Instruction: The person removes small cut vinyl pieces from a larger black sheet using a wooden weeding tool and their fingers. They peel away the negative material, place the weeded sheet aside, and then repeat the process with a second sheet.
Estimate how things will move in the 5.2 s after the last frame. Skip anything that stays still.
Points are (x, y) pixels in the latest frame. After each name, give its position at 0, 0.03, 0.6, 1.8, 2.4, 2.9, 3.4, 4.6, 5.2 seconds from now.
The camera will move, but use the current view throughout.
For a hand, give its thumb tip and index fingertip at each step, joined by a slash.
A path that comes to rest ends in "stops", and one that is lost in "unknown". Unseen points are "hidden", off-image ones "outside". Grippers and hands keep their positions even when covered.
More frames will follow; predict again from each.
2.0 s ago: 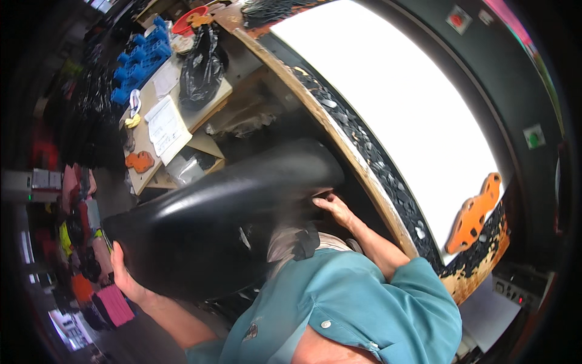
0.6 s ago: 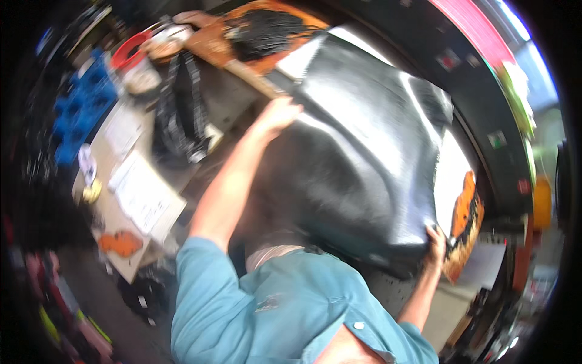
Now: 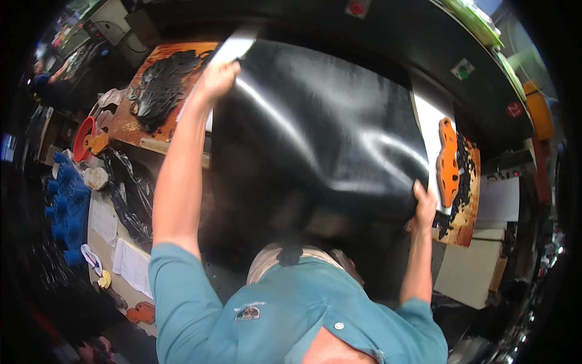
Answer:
large black sheet: (314, 141) (317, 144) (318, 143) (324, 127) (318, 126) (315, 123) (318, 116) (328, 129) (328, 129)
orange wooden cutting die: (447, 164) (447, 164) (447, 164) (447, 164) (446, 161) (433, 148) (347, 106) (260, 69) (248, 91)
sliding press table with white cutting board: (323, 123) (323, 123) (323, 123) (323, 123) (323, 123) (323, 123) (323, 123) (323, 123) (318, 154)
left hand: (238, 69)/(238, 76) (239, 67)/(236, 76) (249, 67)/(244, 70) (271, 96)/(266, 78) (357, 180)/(370, 152) (364, 151)/(372, 136) (249, 106)/(254, 86) (233, 90)/(238, 78) (238, 157)/(230, 160)
right hand: (416, 183)/(413, 179) (421, 176)/(416, 172) (417, 134)/(416, 138) (408, 142)/(415, 134) (432, 188)/(454, 167) (432, 170)/(432, 158) (327, 153)/(354, 120) (246, 107)/(267, 78) (408, 103)/(398, 107)

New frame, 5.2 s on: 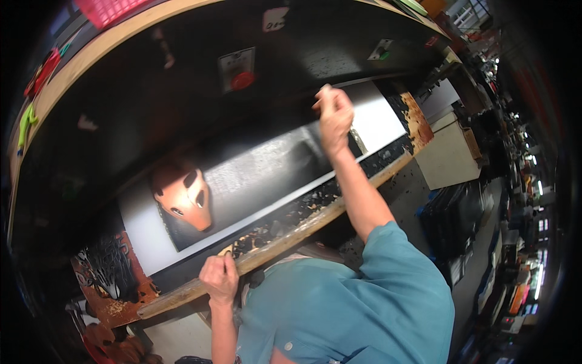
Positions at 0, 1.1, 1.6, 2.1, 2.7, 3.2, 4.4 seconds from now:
large black sheet: (259, 173) (259, 173) (259, 173) (259, 173) (259, 173) (264, 188) (242, 155)
orange wooden cutting die: (183, 194) (183, 194) (183, 194) (163, 175) (164, 153) (198, 108) (233, 137)
sliding press table with white cutting board: (268, 187) (258, 198) (248, 194) (232, 188) stops
black perforated cut-out piece: hidden hidden hidden hidden (168, 168) (194, 130) (182, 175)
left hand: (227, 254)/(225, 263) (227, 236)/(225, 249) (237, 237)/(233, 246) (173, 213)/(164, 199) (177, 195)/(164, 187) (171, 207)/(166, 205) (191, 195)/(185, 194)
right hand: (323, 90)/(316, 100) (336, 172)/(340, 176) (335, 159)/(333, 166) (191, 208)/(186, 161) (188, 170)/(187, 143) (226, 112)/(208, 100) (221, 219)/(199, 192)

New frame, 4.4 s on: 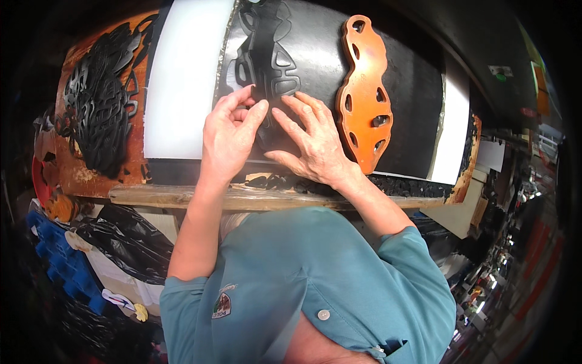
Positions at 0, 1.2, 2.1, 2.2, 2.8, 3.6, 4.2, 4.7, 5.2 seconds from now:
orange wooden cutting die: (366, 94) (343, 60) (327, 91) (327, 91) hidden hidden (337, 110) (366, 117) (395, 131)
sliding press table with white cutting board: (309, 123) (309, 123) (338, 128) (338, 123) (347, 111) (338, 95) (319, 142) stops
black perforated cut-out piece: (268, 68) (284, 112) stops
left hand: (265, 107)/(253, 91) (290, 105)/(288, 77) (275, 153)/(266, 161) (275, 148)/(264, 157) (277, 109)/(262, 118) (286, 126)/(273, 137) (301, 135)/(314, 111) (306, 133)/(313, 108) (319, 138)/(319, 120)
right hand: (274, 153)/(276, 110) (318, 111)/(351, 70) (438, 134)/(444, 129) (467, 146)/(465, 144) (440, 153)/(439, 156) (436, 157)/(433, 157) (313, 152)/(348, 108) (355, 157)/(371, 108) (394, 170)/(395, 123)

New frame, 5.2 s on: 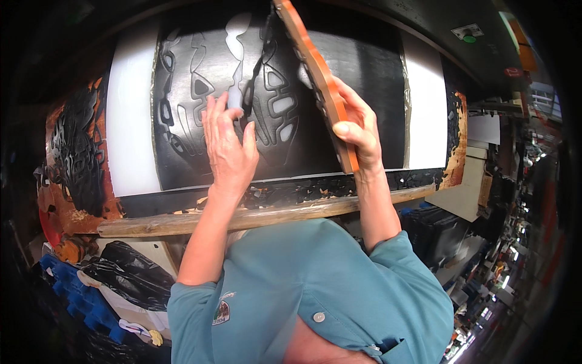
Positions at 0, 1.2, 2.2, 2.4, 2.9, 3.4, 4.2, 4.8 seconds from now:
orange wooden cutting die: (318, 82) (327, 77) (325, 89) (329, 100) hidden hidden (319, 124) (331, 80)
sliding press table with white cutting board: (282, 127) (282, 127) (282, 127) (282, 127) (295, 139) (295, 138) (286, 130) (284, 127)
left hand: (249, 123)/(237, 104) (250, 95)/(244, 72) (189, 96)/(182, 87) (258, 189)/(259, 189) (257, 184)/(252, 192) (258, 177)/(250, 185) (263, 183)/(256, 191) (297, 121)/(295, 97)
right hand: (330, 128)/(327, 78) (316, 134)/(337, 86) (309, 138)/(342, 95) (320, 137)/(354, 107) (469, 135)/(464, 133) (392, 160)/(392, 166) (400, 166)/(397, 167) (321, 135)/(343, 83)

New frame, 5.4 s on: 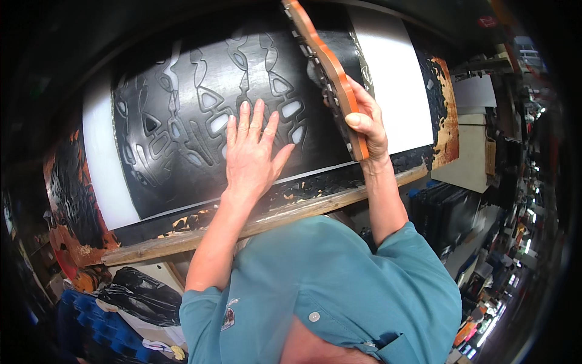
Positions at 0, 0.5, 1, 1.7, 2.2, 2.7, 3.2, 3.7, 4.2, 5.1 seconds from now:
orange wooden cutting die: (329, 80) (330, 74) (332, 85) hidden hidden hidden (297, 106) (305, 90) (429, 91) (391, 98)
sliding press table with white cutting board: (255, 132) (255, 132) (255, 132) (277, 130) (280, 131) (276, 128) (248, 148) (247, 142) stops
left hand: (286, 147)/(276, 113) (283, 147)/(274, 115) (270, 200)/(270, 195) (245, 187)/(240, 200) (244, 185)/(237, 201) (244, 184)/(237, 200) (249, 196)/(241, 208) (273, 127)/(268, 103) (270, 126)/(267, 103) (264, 125)/(266, 107)
right hand: (344, 118)/(335, 76) (325, 129)/(338, 86) (320, 127)/(350, 89) (438, 109)/(435, 113) (377, 148)/(380, 152) (375, 151)/(377, 153) (308, 148)/(329, 109) (306, 138)/(320, 91) (452, 156)/(428, 91) (425, 118)/(388, 98)

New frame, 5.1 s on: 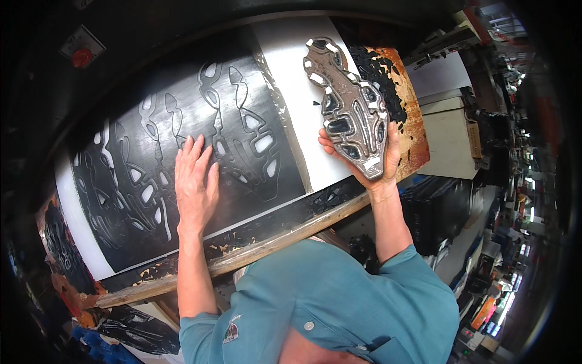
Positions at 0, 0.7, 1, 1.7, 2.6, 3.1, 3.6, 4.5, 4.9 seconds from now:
orange wooden cutting die: (348, 107) (296, 104) (277, 122) (263, 138) (258, 122) (320, 94) (297, 121) stops
black perforated cut-out piece: (96, 196) (96, 196) (96, 196) (96, 196) (96, 196) (96, 196) (96, 196) (111, 180) (104, 186)
small black scraps: hidden (347, 102) (347, 102) (375, 96) hidden hidden hidden hidden hidden
left hand: (213, 166)/(210, 147) (211, 165)/(211, 151) (204, 164)/(207, 150) (203, 164)/(206, 155) (205, 159)/(203, 151) (120, 249)/(105, 252) (115, 246)/(113, 238) (107, 246)/(94, 237) (105, 215)/(101, 218)
right hand: (391, 123)/(346, 108) (301, 161)/(315, 111) (282, 185)/(297, 123) (335, 97)/(345, 78) (275, 179)/(276, 123) (321, 130)/(332, 94) (138, 240)/(120, 227) (113, 204)/(108, 195) (104, 214)/(101, 202)

